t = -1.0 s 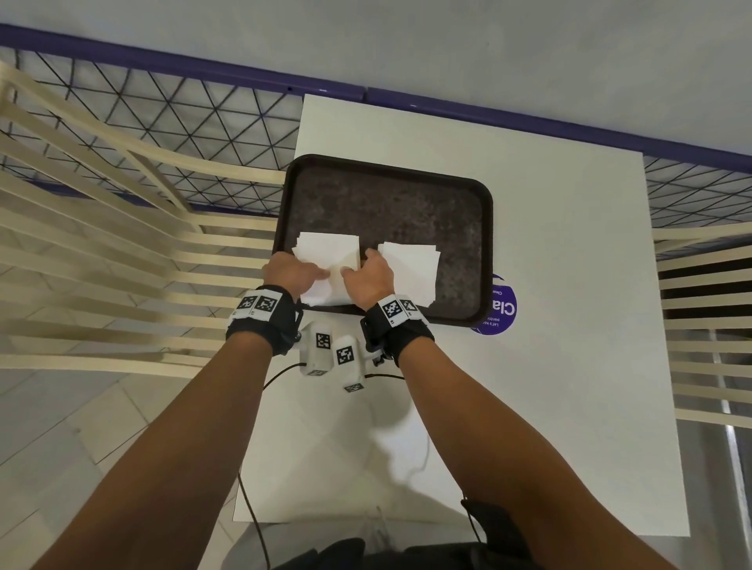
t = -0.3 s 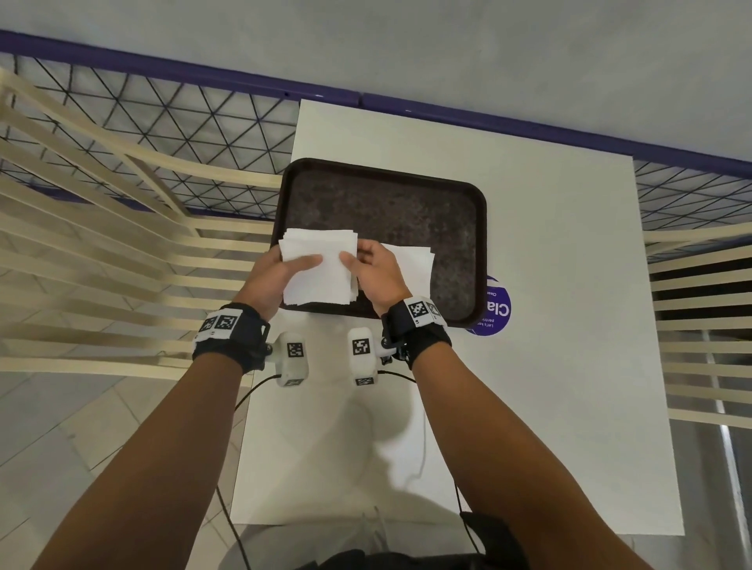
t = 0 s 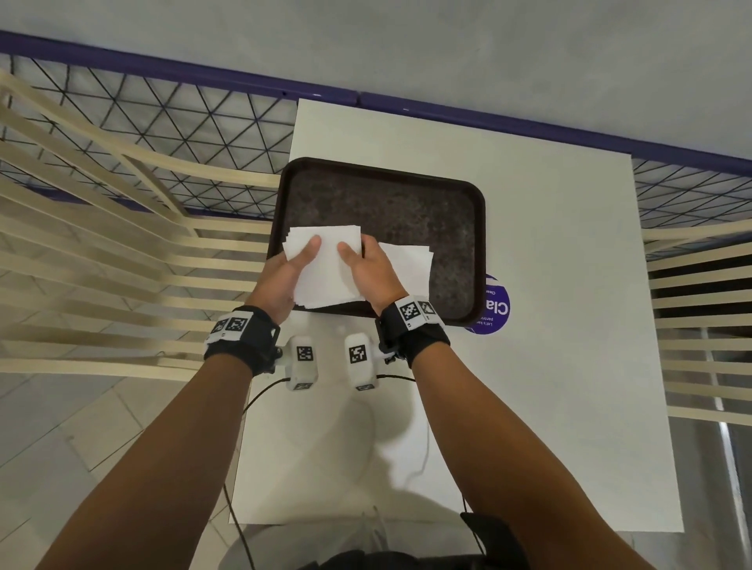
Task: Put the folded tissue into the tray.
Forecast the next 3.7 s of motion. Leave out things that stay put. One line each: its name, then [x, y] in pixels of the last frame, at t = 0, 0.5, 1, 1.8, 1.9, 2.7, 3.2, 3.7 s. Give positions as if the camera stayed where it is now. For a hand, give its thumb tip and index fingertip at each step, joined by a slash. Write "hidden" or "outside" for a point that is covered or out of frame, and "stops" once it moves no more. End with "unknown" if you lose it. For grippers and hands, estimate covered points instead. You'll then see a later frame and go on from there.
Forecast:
left hand: [319, 238]/[321, 243] [329, 254]/[311, 235] [326, 278]/[314, 247] [322, 274]/[303, 243] [324, 276]/[306, 242] [329, 270]/[314, 248] [319, 260]/[290, 252] [297, 270]/[289, 250]
right hand: [340, 243]/[349, 238] [345, 263]/[354, 236] [345, 279]/[348, 248] [345, 267]/[350, 231] [346, 270]/[350, 234] [342, 285]/[341, 224] [339, 263]/[360, 237] [340, 285]/[345, 270]

